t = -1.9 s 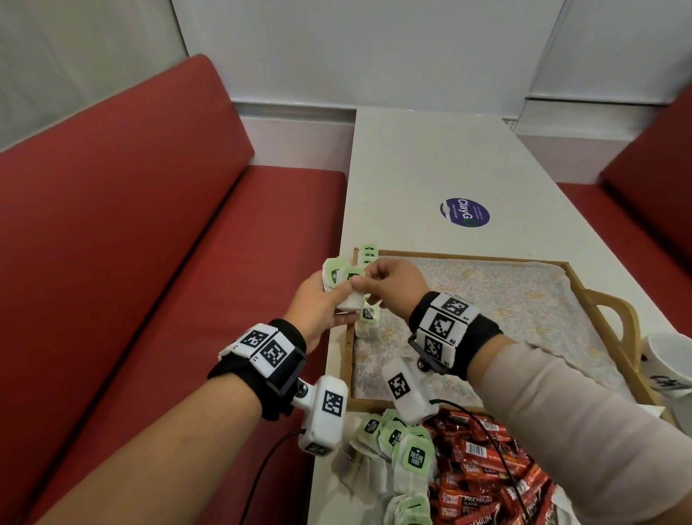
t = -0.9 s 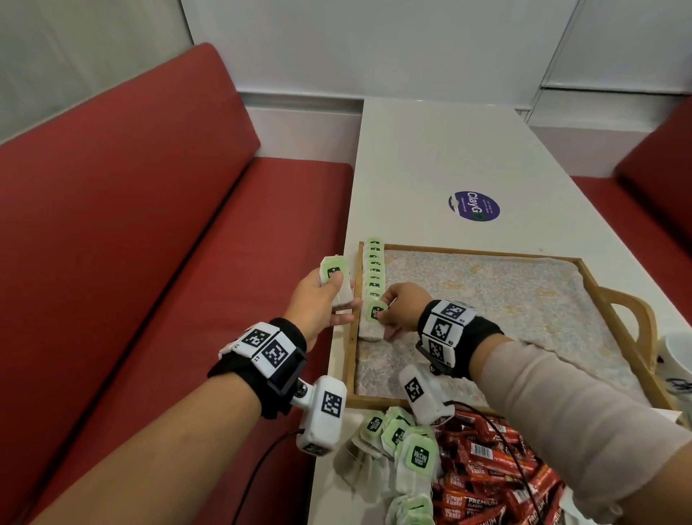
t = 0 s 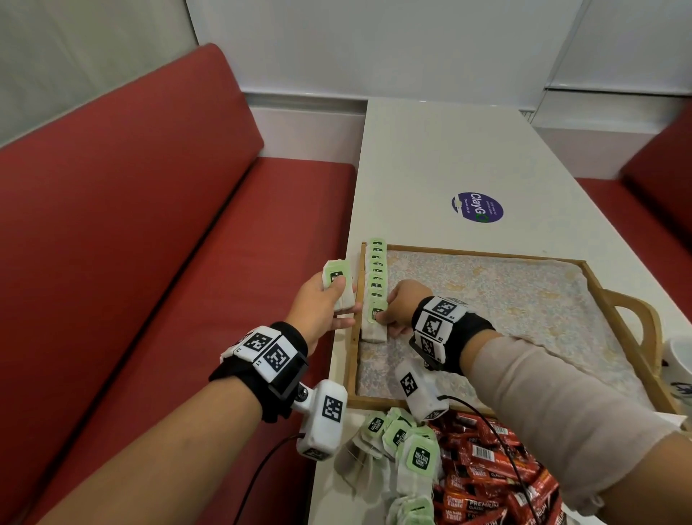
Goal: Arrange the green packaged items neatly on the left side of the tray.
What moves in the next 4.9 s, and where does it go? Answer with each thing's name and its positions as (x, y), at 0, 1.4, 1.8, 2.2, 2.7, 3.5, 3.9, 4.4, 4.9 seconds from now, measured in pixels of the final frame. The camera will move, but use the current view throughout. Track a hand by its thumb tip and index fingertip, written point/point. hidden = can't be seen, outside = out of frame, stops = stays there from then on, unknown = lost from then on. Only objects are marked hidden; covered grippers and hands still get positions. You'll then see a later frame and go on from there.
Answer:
green-tagged tea bag: hidden hidden (358, 284) (373, 284) (378, 327) (374, 329) (370, 329) (377, 331) hidden
green-tagged tea bag: hidden hidden hidden hidden hidden hidden hidden (365, 292) (384, 326)
left hand: (342, 274)/(351, 274) (340, 281)/(352, 268) (359, 283)/(361, 273) (358, 280)/(363, 275) (340, 272)/(345, 273) (344, 276)/(351, 276) (348, 277)/(353, 276) (366, 286)/(362, 283) (342, 276)/(345, 284)
right hand: (372, 318)/(380, 317) (366, 272)/(377, 284) (361, 280)/(373, 284) (371, 274)/(384, 279) (384, 328)/(389, 318) (373, 323)/(388, 315) (372, 343)/(374, 330) (364, 278)/(375, 289) (385, 310)/(392, 313)

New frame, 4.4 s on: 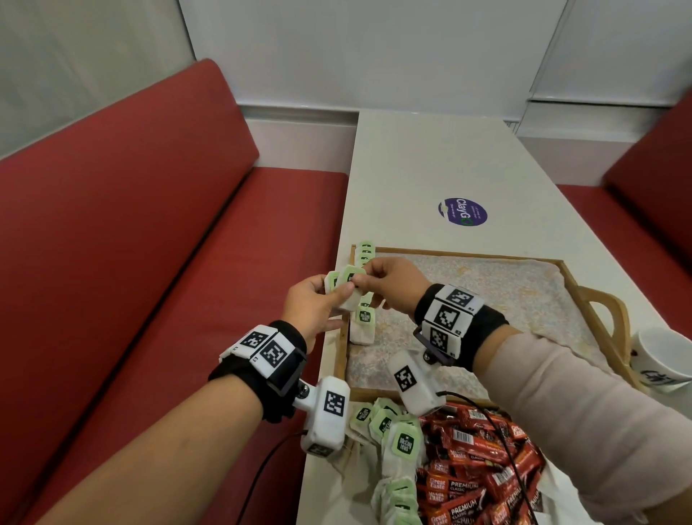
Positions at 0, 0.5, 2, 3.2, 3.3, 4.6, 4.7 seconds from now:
small stack of green tea bags: (335, 288) (328, 286) (353, 312) (364, 338) (365, 338) (362, 358) (362, 358)
green-tagged tea bag: (350, 287) (369, 319) (363, 340) hidden hidden hidden hidden
left hand: (352, 283)/(349, 281) (331, 274)/(334, 281) (360, 303)/(353, 304) (371, 351)/(370, 347) (367, 352)/(369, 349) (355, 473)/(346, 398) (364, 492)/(351, 397)
right hand: (351, 276)/(361, 285) (372, 307)/(378, 309) (354, 293)/(358, 300) (358, 325)/(368, 321) (357, 328)/(370, 320) (370, 431)/(379, 415) (368, 436)/(375, 419)

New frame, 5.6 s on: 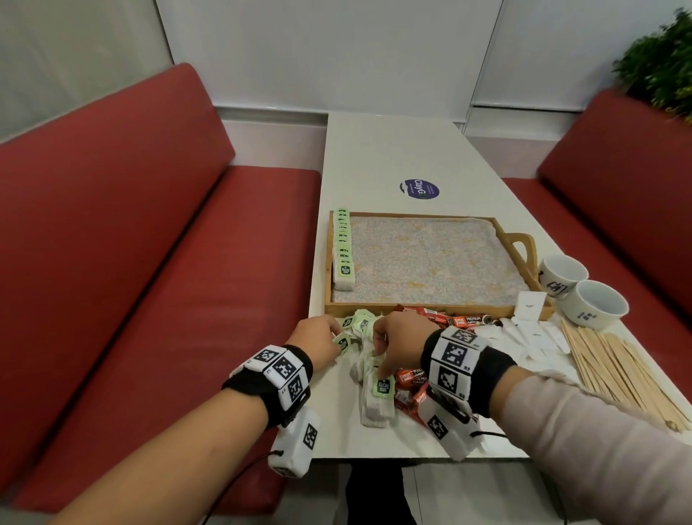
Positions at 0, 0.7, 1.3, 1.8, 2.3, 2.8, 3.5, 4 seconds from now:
small bunch of green tea bags: (378, 395) (373, 390) (364, 323) (351, 306) (329, 282) (318, 267) stops
left hand: (337, 342)/(342, 333) (346, 344)/(352, 339) (355, 289)/(366, 292) (361, 310)/(367, 296) (336, 275)/(342, 274) (319, 263)/(324, 261) (318, 259)/(324, 256) (319, 264)/(328, 256)
right hand: (377, 376)/(380, 356) (367, 390)/(379, 370) (361, 325)/(374, 310) (351, 306)/(363, 293) (364, 273)/(372, 272) (360, 268)/(362, 265) (347, 277)/(352, 272) (337, 240)/(345, 250)

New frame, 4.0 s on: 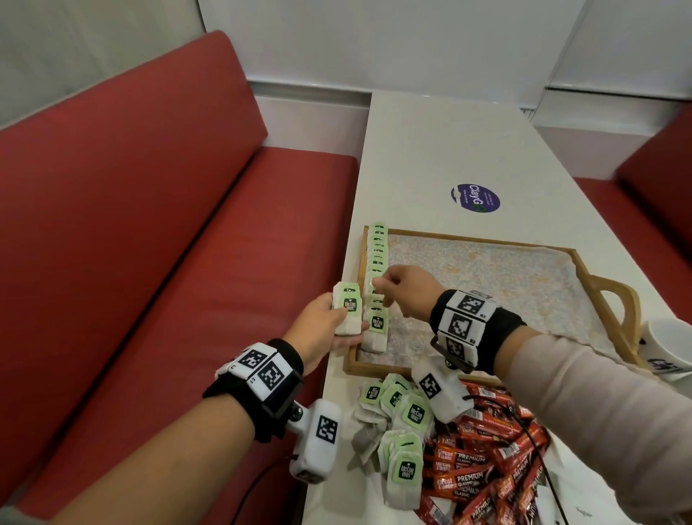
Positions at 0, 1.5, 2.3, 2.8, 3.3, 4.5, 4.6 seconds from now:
small bunch of green tea bags: (347, 308) (334, 300) (392, 243) (402, 231) (397, 237) stops
left hand: (344, 308)/(357, 297) (333, 295)/(344, 295) (386, 248)/(388, 241) (371, 251)/(381, 239) (371, 250)/(381, 239) (375, 380)/(378, 369) (376, 392)/(381, 381)
right hand: (370, 278)/(379, 291) (369, 328)/(373, 322) (397, 245)/(402, 253) (408, 232)/(411, 237) (405, 237)/(412, 243) (392, 420)/(403, 397) (396, 450)/(400, 413)

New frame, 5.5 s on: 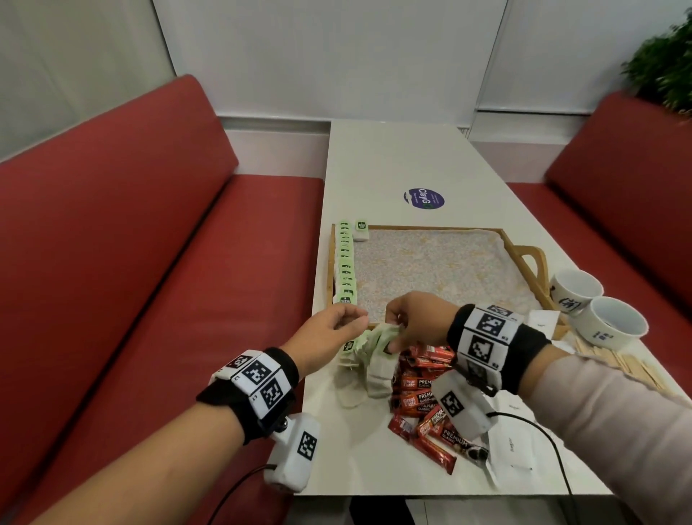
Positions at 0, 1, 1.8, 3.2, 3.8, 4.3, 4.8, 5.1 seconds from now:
thick bunch of green tea bags: (378, 357) (360, 246) (344, 218) (342, 218) stops
green-tagged tea bag: hidden (375, 256) (368, 232) hidden hidden hidden hidden hidden
green-tagged tea bag: hidden hidden hidden (350, 223) (365, 230) (362, 240) stops
left hand: (366, 318)/(368, 313) (380, 260)/(381, 245) (349, 215)/(355, 210) (349, 226)/(356, 213) (342, 222)/(345, 215) stops
right hand: (386, 352)/(393, 333) (375, 253)/(387, 257) (370, 231)/(378, 227) (354, 213)/(357, 222) (370, 228)/(372, 230) (363, 239)/(368, 238) (355, 244)/(366, 236) (354, 247)/(363, 239)

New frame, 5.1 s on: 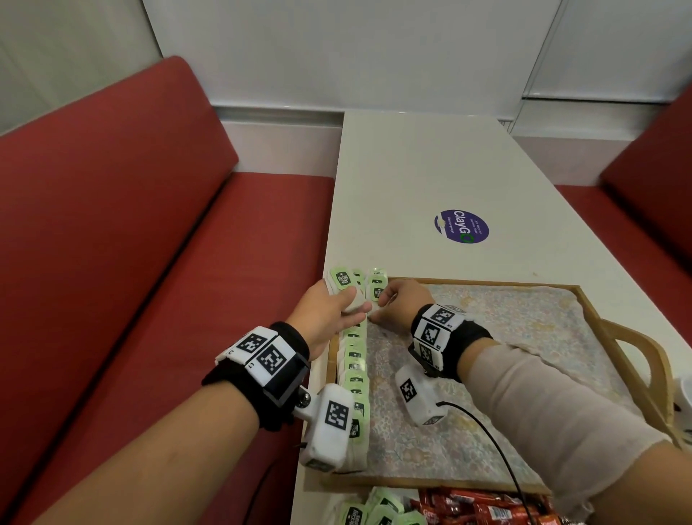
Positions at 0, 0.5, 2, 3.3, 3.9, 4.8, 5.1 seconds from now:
thick bunch of green tea bags: (345, 287) (348, 285) (342, 285) (350, 281) (351, 280) (377, 284) (387, 315)
green-tagged tea bag: hidden (366, 287) (378, 307) hidden hidden hidden hidden
left hand: (353, 289)/(358, 279) (363, 295)/(371, 279) (349, 291)/(353, 280) (350, 276)/(360, 275) (350, 277)/(361, 277) (374, 284)/(383, 280) (364, 299)/(375, 285)
right hand: (367, 314)/(381, 305) (371, 285)/(373, 291) (375, 328)/(385, 316) (386, 316)/(400, 319) (377, 314)/(394, 315) (384, 285)/(391, 294) (395, 316)/(402, 324)

